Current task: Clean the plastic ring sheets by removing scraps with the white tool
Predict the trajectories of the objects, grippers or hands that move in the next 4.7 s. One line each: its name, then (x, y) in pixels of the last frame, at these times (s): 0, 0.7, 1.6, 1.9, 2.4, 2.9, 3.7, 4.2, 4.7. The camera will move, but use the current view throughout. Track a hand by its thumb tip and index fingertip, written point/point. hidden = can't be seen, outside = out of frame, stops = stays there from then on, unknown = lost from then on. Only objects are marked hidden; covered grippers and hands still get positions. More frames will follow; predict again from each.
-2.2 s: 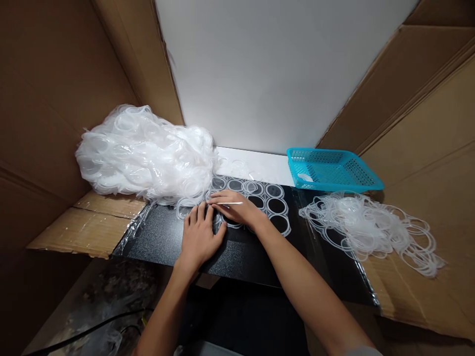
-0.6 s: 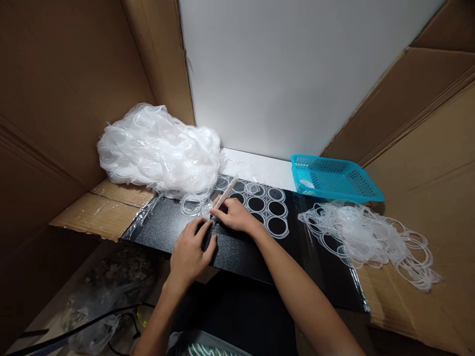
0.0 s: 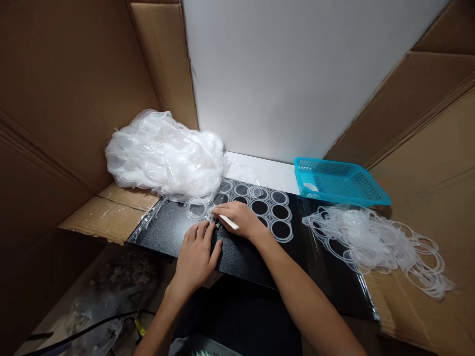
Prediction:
white pen-shaped tool: (227, 221) (234, 186) (212, 198) (213, 198) (206, 208) (224, 198) (220, 190) stops
left hand: (218, 239)/(217, 225) (214, 240)/(218, 231) (194, 229)/(197, 221) (193, 229)/(196, 223) (193, 228)/(196, 220) (191, 229)/(195, 224) (206, 222)/(209, 210) stops
right hand: (218, 215)/(208, 216) (223, 179)/(217, 176) (195, 211)/(195, 214) (196, 211)/(195, 214) (195, 215)/(190, 217) (216, 188)/(208, 183) (203, 195)/(204, 198) stops

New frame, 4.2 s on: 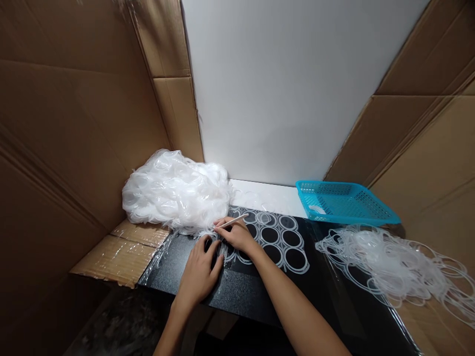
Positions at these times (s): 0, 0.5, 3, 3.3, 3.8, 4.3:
white pen-shaped tool: (232, 221) (232, 221) (432, 255) outside (269, 227) (390, 247)
left hand: (220, 255)/(221, 242) (221, 254)/(222, 240) outside (312, 249)/(317, 250) (265, 231)/(268, 234) (268, 238)/(273, 237)
right hand: (215, 228)/(215, 231) (216, 228)/(215, 230) (393, 236)/(381, 237) (419, 242)/(407, 240) (263, 220)/(260, 217) (380, 233)/(378, 223)

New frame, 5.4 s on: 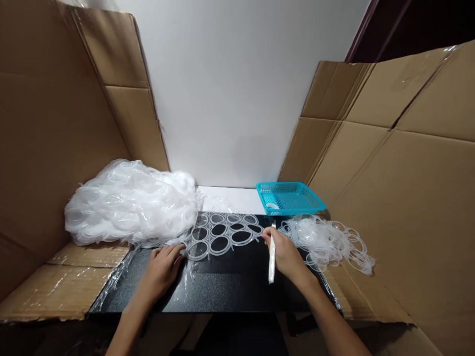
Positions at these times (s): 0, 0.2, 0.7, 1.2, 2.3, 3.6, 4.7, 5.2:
white pen-shaped tool: (272, 257) (268, 251) (291, 287) (324, 287) (292, 237) (283, 222) (281, 255) (294, 220)
translucent plastic ring sheet: (220, 235) (222, 236) (223, 246) (226, 259) (228, 253) stops
left hand: (183, 255)/(187, 250) (192, 259)/(193, 247) (171, 268)/(174, 267) (218, 278)/(223, 276) (276, 276)/(279, 266) (275, 276)/(279, 271) (278, 279)/(279, 268) (278, 279)/(280, 268)
right hand: (265, 234)/(263, 240) (259, 236)/(256, 234) (282, 262)/(278, 261) (289, 259)/(276, 250) (273, 242)/(273, 247) (268, 226)/(265, 232) (265, 240)/(259, 236) (282, 210)/(277, 209)

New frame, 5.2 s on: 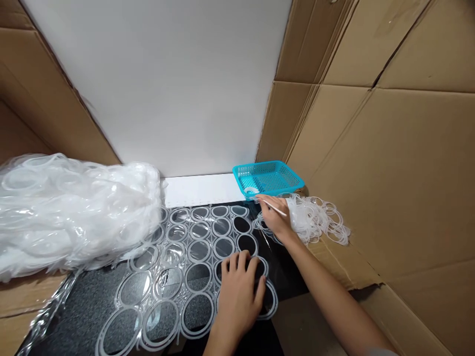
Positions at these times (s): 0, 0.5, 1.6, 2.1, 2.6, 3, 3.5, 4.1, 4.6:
white pen-shaped tool: (273, 207) (335, 207) (295, 197) (277, 212) (258, 207) (259, 204) (252, 212) (258, 187) (241, 206)
left hand: (260, 275)/(261, 263) (260, 276)/(261, 263) (262, 279)/(263, 263) (265, 278)/(259, 246) (264, 292)/(256, 256) (264, 289)/(255, 256) (264, 291)/(256, 257) (266, 302)/(257, 262) (265, 300)/(257, 262)
right hand: (260, 198)/(254, 197) (309, 202)/(305, 203) (281, 195)/(275, 201) (264, 209)/(259, 212) (241, 212)/(237, 213) (242, 210)/(239, 215) (242, 205)/(236, 203) (240, 187)/(235, 187) (224, 216)/(226, 219)

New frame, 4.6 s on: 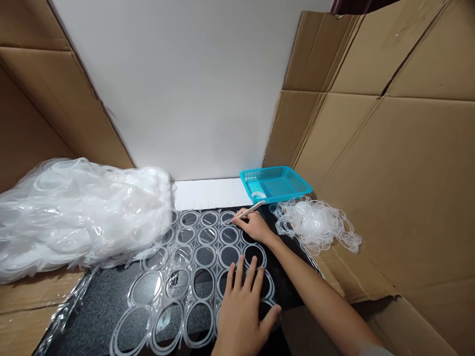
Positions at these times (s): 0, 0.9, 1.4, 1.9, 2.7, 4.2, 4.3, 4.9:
white pen-shaped tool: (249, 210) (245, 222) (246, 195) (249, 220) (249, 236) (257, 225) (256, 226) (252, 240)
right hand: (233, 219)/(234, 223) (231, 226)/(225, 225) (238, 193)/(230, 193) (233, 232)/(233, 237) (232, 240)/(226, 239) (238, 236)/(236, 238) (238, 236)/(236, 238) (234, 240)/(230, 245)

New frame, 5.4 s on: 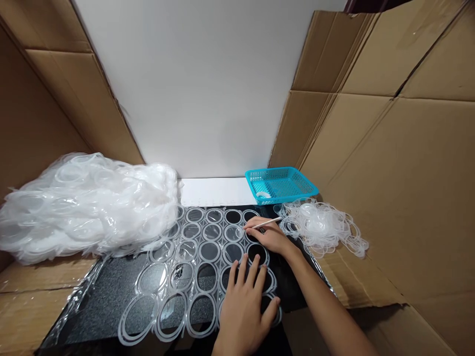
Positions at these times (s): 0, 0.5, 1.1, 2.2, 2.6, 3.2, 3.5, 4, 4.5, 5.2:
white pen-shaped tool: (264, 223) (264, 236) (271, 222) hidden (277, 224) (262, 224) (271, 217) (262, 217) stops
right hand: (245, 229)/(242, 232) (239, 234)/(233, 237) (252, 218)/(247, 228) unknown

